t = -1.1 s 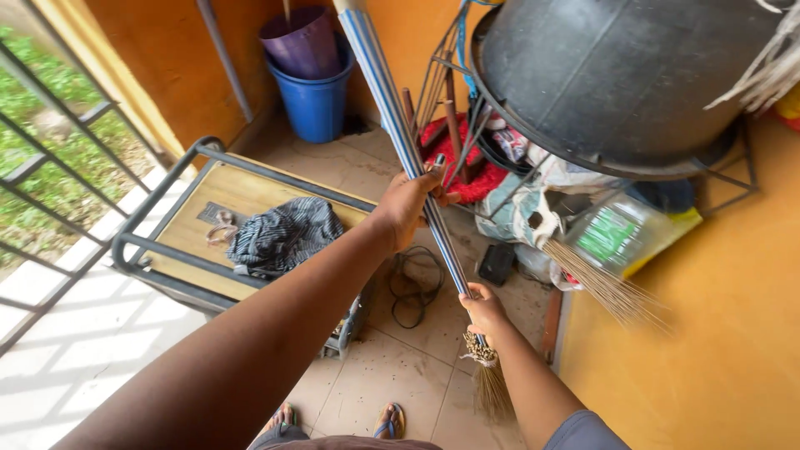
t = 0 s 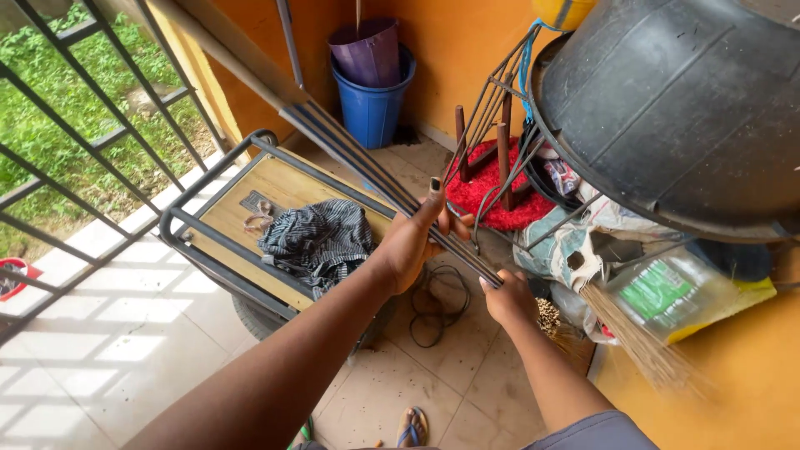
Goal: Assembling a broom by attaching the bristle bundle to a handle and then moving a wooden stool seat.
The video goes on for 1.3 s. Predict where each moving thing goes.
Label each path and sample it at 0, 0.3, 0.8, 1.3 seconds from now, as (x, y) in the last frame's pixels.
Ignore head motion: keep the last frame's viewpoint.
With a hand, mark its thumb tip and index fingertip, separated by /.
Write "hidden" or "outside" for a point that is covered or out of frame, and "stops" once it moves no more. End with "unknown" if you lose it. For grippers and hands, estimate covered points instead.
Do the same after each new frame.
broom with blue-striped handle: (419, 212) (430, 202) (412, 211) (414, 194)
left hand: (432, 185)/(442, 222) (459, 184)/(461, 210) (423, 172)/(428, 209) (431, 166)/(435, 192)
right hand: (483, 279)/(498, 281) (483, 253)/(497, 255) (462, 276)/(473, 274) (460, 254)/(466, 244)

